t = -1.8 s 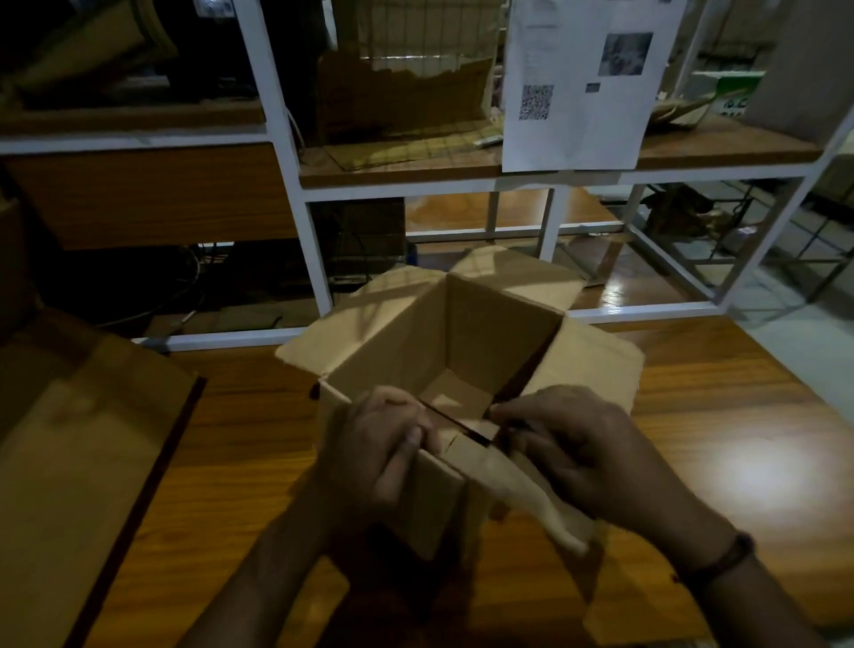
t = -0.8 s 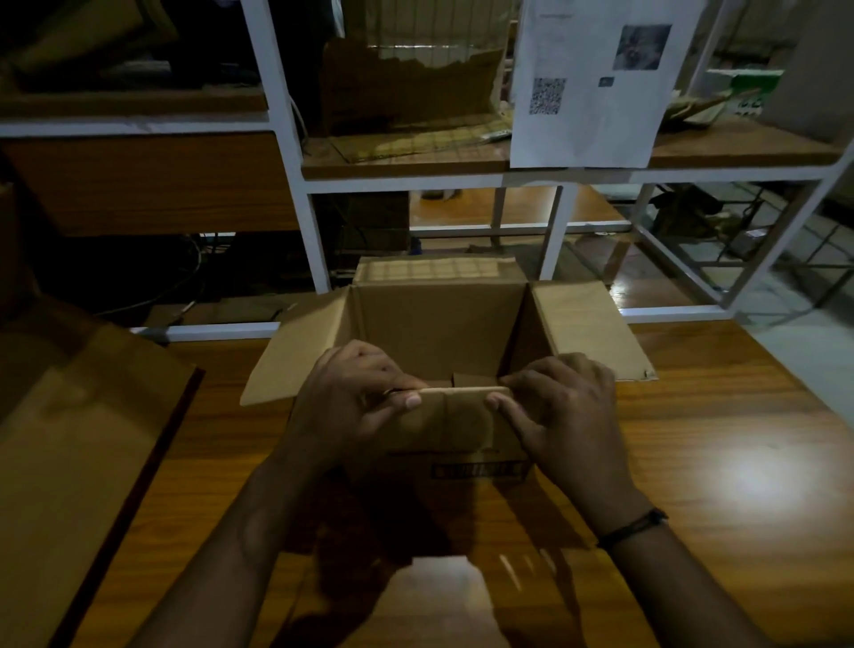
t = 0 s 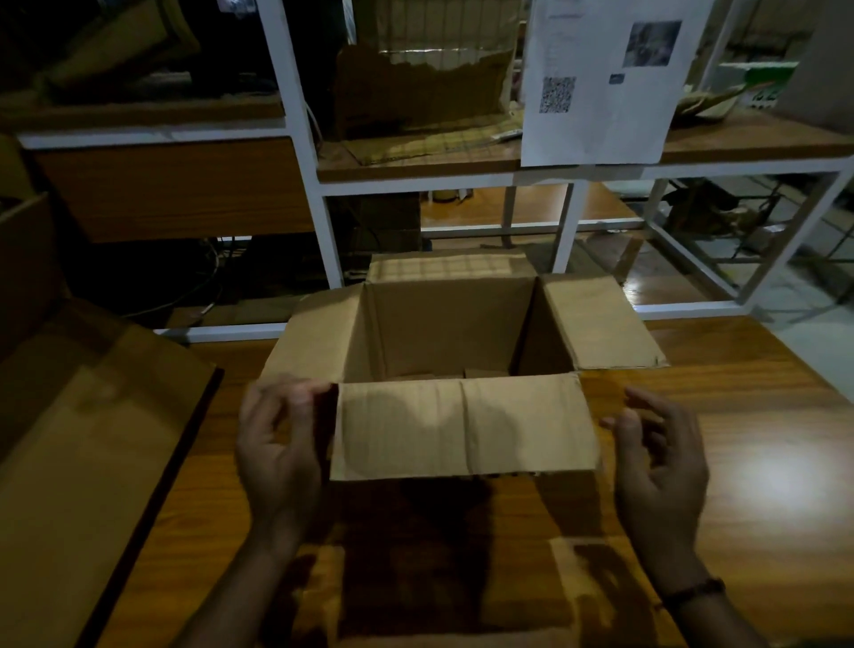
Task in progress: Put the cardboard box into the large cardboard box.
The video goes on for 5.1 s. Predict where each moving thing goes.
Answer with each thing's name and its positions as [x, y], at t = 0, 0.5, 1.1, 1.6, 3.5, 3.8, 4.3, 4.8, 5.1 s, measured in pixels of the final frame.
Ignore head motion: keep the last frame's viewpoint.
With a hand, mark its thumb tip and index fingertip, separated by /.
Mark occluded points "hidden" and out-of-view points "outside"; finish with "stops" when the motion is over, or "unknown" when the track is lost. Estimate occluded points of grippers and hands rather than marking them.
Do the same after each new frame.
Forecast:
small Aveeno cardboard box: [456, 367] [446, 371] [449, 373] [438, 377] hidden hidden hidden outside outside
left hand: [307, 391]/[323, 388] [355, 441]/[332, 407] [381, 459]/[348, 396] [378, 475]/[339, 383] unknown
right hand: [627, 413]/[620, 395] [601, 365]/[629, 315] [545, 441]/[564, 407] [493, 443]/[521, 398] unknown

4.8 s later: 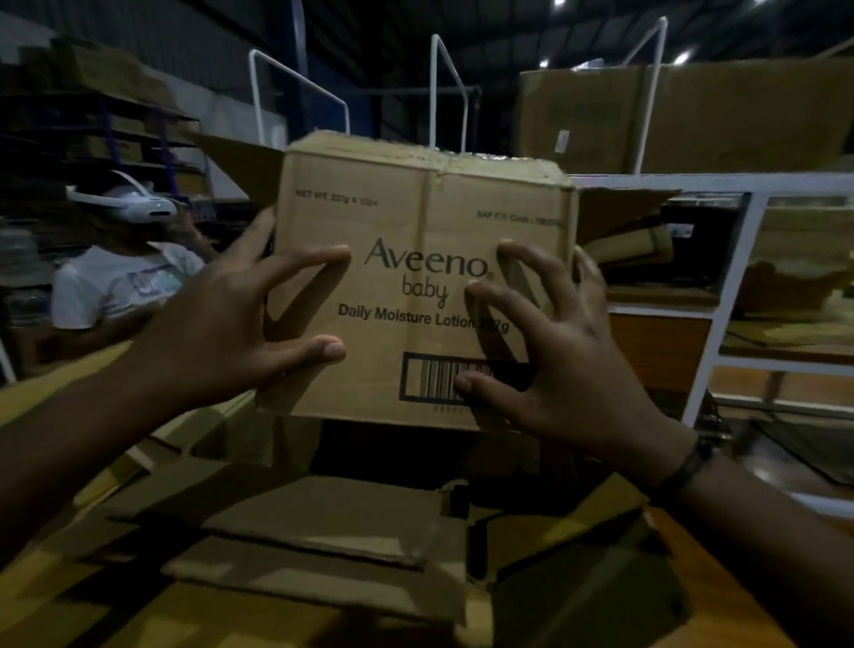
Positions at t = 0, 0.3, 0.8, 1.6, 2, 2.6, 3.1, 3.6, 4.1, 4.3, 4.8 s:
small Aveeno cardboard box: [420, 283] [370, 299] [302, 330] [320, 350] [330, 353] [315, 362] [329, 376] [317, 406] [310, 407] stops
left hand: [335, 346]/[344, 248] [271, 369]/[287, 269] [212, 402]/[214, 308] [239, 425]/[224, 323] [249, 432]/[234, 331] [239, 338]/[188, 230] [248, 344]/[227, 264] [233, 409]/[234, 322] [223, 448]/[242, 373] [235, 454]/[253, 386] [186, 373]/[232, 385]
right hand: [464, 374]/[478, 286] [384, 404]/[401, 306] [291, 435]/[321, 340] [335, 440]/[354, 333] [338, 460]/[431, 367] [377, 375]/[419, 291] [388, 351]/[431, 313] [380, 422]/[412, 397] [358, 447]/[401, 451] [337, 461]/[394, 491] [365, 424]/[401, 453]

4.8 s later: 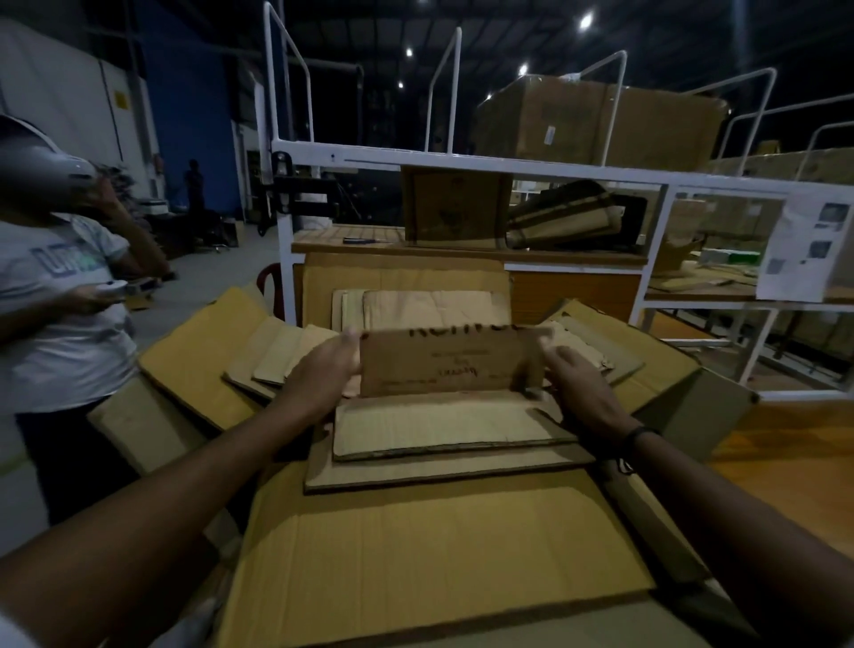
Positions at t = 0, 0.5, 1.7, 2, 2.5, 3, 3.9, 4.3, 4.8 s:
small Aveeno cardboard box: [447, 350] [437, 365] [433, 365] [431, 364] [428, 366] [424, 362] [424, 375] stops
left hand: [354, 321]/[358, 338] [406, 392]/[375, 374] [424, 401]/[369, 386] [422, 399]/[372, 390] [420, 405]/[370, 390] [419, 391]/[369, 398] [421, 419]/[381, 368] [418, 419]/[376, 374] [421, 423]/[378, 379]
right hand: [538, 339]/[529, 369] [501, 383]/[512, 388] [469, 383]/[495, 394] [464, 378]/[482, 388] [467, 373]/[487, 393] [447, 370]/[482, 374] [404, 364]/[433, 335] [440, 371]/[469, 358] [467, 375]/[490, 380]

